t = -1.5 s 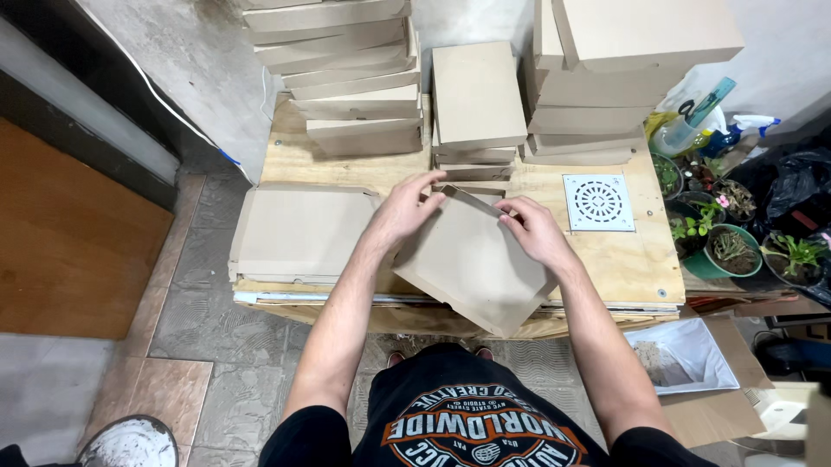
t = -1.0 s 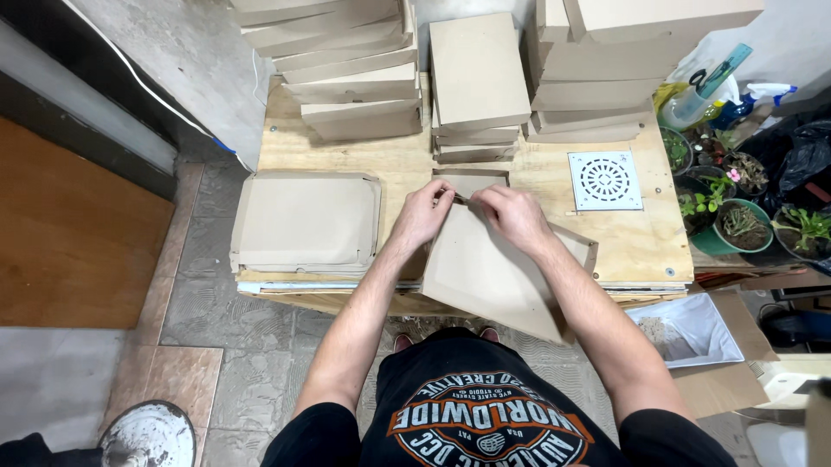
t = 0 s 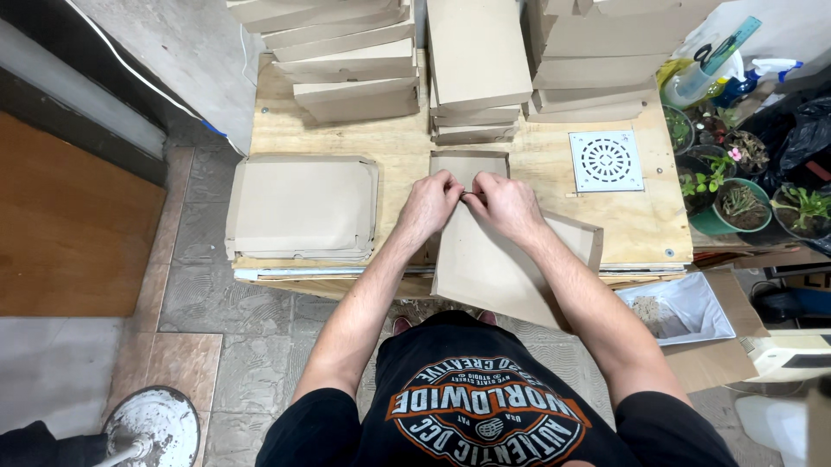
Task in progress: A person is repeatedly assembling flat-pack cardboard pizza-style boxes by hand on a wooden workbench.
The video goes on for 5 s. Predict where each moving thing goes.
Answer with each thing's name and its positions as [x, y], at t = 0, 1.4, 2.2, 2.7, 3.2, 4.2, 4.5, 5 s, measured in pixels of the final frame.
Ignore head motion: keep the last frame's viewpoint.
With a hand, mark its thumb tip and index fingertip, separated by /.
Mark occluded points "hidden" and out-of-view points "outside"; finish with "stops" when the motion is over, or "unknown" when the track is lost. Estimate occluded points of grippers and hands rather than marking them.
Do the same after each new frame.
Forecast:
brown cardboard box half: [513, 263] [470, 233] [478, 259] [477, 249] [503, 206] [501, 233] [511, 226] [498, 219]
left hand: [460, 187]/[455, 193] [416, 158]/[417, 154] [450, 172]/[447, 173] [434, 164]/[434, 167] [444, 190]/[442, 187] [426, 170]/[428, 171] [441, 175]/[433, 175] [428, 160]/[434, 168]
right hand: [471, 196]/[479, 194] [507, 156]/[520, 130] [468, 181]/[465, 183] [475, 166]/[469, 156] [547, 130]/[544, 121] [454, 178]/[448, 177] [454, 176]/[451, 180] [477, 151]/[468, 145]

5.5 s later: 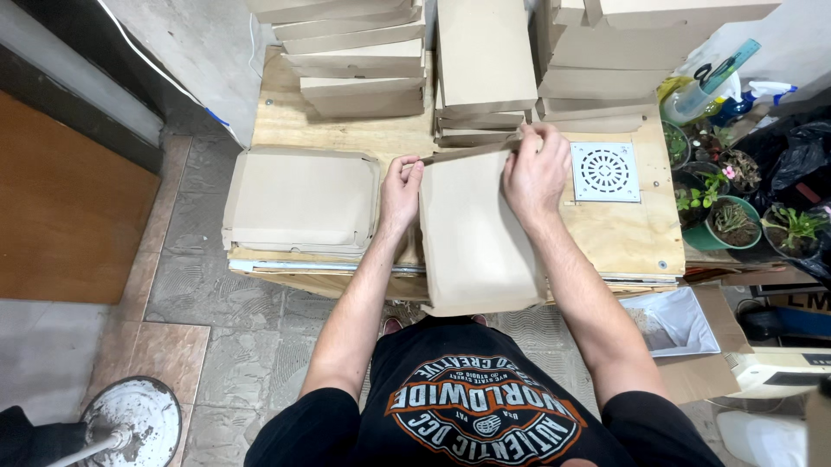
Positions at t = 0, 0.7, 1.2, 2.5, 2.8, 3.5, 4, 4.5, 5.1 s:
brown cardboard box half: [480, 231] [477, 262] [478, 259] [466, 159] [480, 126] [481, 195] [464, 247] [392, 161] [310, 189]
left hand: [418, 165]/[419, 161] [447, 180]/[437, 185] [448, 179]/[443, 181] [396, 163]/[386, 156] [388, 155]/[377, 150] [469, 273]/[445, 272] [457, 175]/[442, 172] [320, 145]/[314, 152] [266, 162]/[260, 142]
right hand: [520, 152]/[523, 130] [460, 187]/[459, 189] [463, 181]/[462, 179] [503, 175]/[521, 149] [520, 185]/[526, 180] [545, 149]/[544, 135] [491, 168]/[487, 144] [450, 154]/[434, 146] [330, 224]/[320, 214]

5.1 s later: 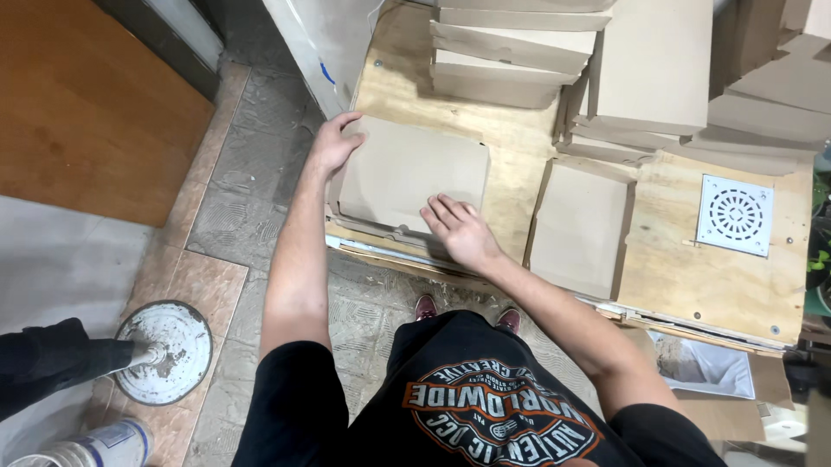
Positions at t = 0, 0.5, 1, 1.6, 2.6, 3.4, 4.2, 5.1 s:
brown cardboard box half: [410, 178] [404, 181] [401, 187] [404, 188] [394, 177] stops
brown cardboard box half: [580, 227] [580, 227] [580, 227] [580, 227] [566, 226] [607, 270] [626, 271] [606, 232]
left hand: [365, 137]/[361, 113] [355, 139]/[359, 119] [377, 160]/[356, 139] [379, 164]/[354, 138] [460, 169]/[457, 150] [585, 188]/[581, 188] [581, 186]/[573, 187] [558, 169]/[550, 171]
right hand: [432, 223]/[423, 211] [411, 234]/[408, 204] [423, 188]/[445, 154] [437, 204]/[465, 175] [603, 188]/[621, 171] [589, 194]/[588, 190] [583, 192]/[584, 188] [667, 186]/[670, 179]

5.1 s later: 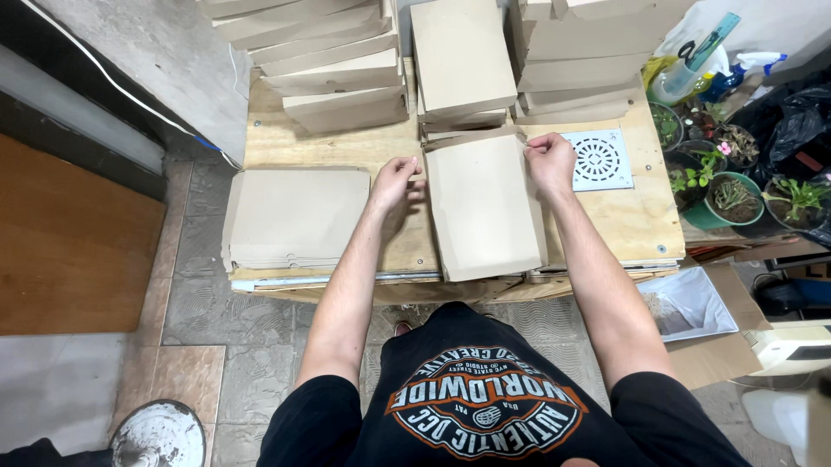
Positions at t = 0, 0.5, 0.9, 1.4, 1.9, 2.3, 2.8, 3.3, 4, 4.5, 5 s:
brown cardboard box half: [484, 206] [482, 223] [485, 240] [491, 242] [493, 239] [478, 218] [484, 195] [517, 231] [515, 234] [491, 214] [489, 231]
left hand: [420, 164]/[420, 168] [436, 163]/[436, 153] [443, 169]/[449, 158] [450, 168]/[448, 170] [444, 164]/[442, 170] [456, 182]/[447, 176] [414, 170]/[410, 167] [452, 168]/[453, 171] [444, 167]/[442, 175] [425, 164]/[422, 163] [436, 171]/[440, 154]
right hand: [528, 152]/[528, 146] [488, 153]/[484, 133] [471, 162]/[465, 161] [471, 172]/[465, 175] [467, 166]/[460, 168] [509, 145]/[503, 139] [556, 154]/[556, 143] [475, 181]/[466, 174] [477, 178]/[467, 170] [529, 151]/[528, 140] [491, 162]/[488, 152]

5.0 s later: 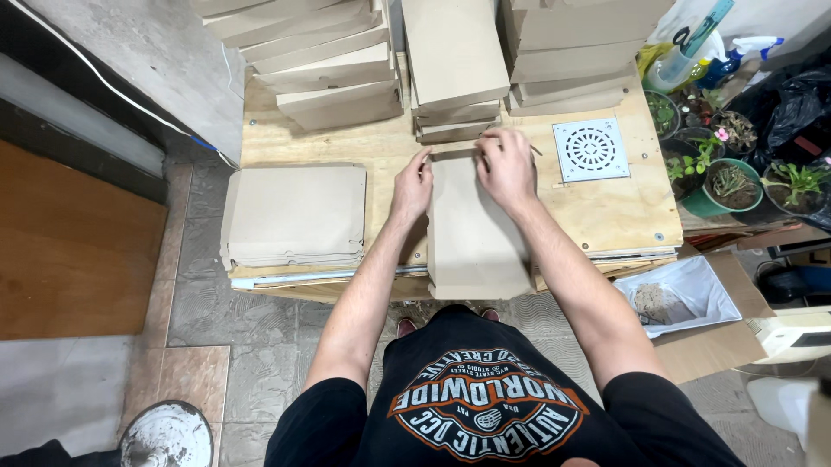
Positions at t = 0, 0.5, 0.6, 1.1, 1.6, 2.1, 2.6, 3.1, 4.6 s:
brown cardboard box half: [480, 223] [480, 241] [481, 237] [471, 238] [444, 142] [339, 150] [298, 211] [300, 212] [311, 214]
left hand: [427, 166]/[431, 148] [443, 170]/[445, 166] [443, 173]/[444, 168] [429, 160]/[429, 167] [375, 160]/[392, 182] [278, 175]/[269, 159] [247, 225]/[237, 212] [250, 189]/[234, 183] [284, 187]/[253, 178]
right hand: [481, 155]/[479, 144] [464, 172]/[457, 174] [465, 170]/[459, 173] [466, 165]/[460, 159] [501, 75]/[491, 73] [406, 142]/[394, 147] [352, 229]/[341, 220] [338, 223]/[345, 196] [336, 219]/[354, 188]

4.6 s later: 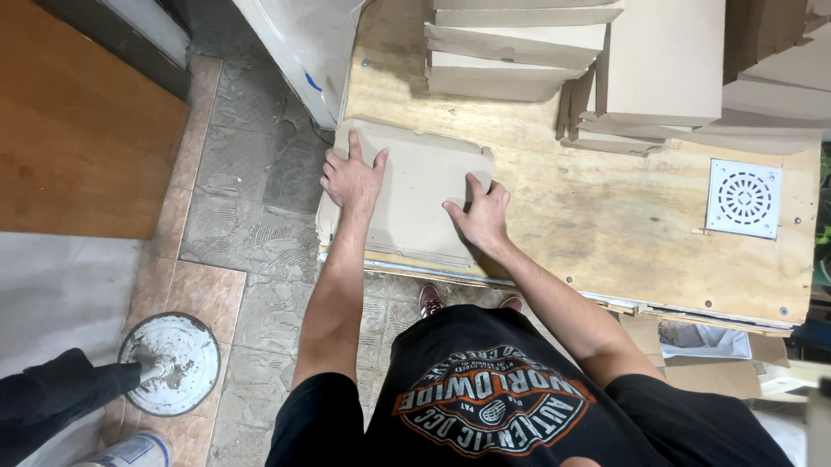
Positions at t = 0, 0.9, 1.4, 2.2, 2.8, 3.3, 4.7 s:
closed brown cardboard box: [663, 58] [663, 58] [663, 58] [663, 58] [663, 58] [663, 58] [656, 135]
left hand: [387, 152]/[353, 132] [397, 166]/[377, 146] [442, 269]/[451, 231] [417, 214]/[410, 189] [380, 180]/[334, 159] [444, 172]/[445, 155] [599, 137]/[573, 135]
right hand: [444, 208]/[469, 175] [447, 194]/[479, 164] [422, 178]/[437, 142] [435, 200]/[452, 168] [449, 215]/[464, 185] [502, 202]/[504, 191] [687, 154]/[683, 145]

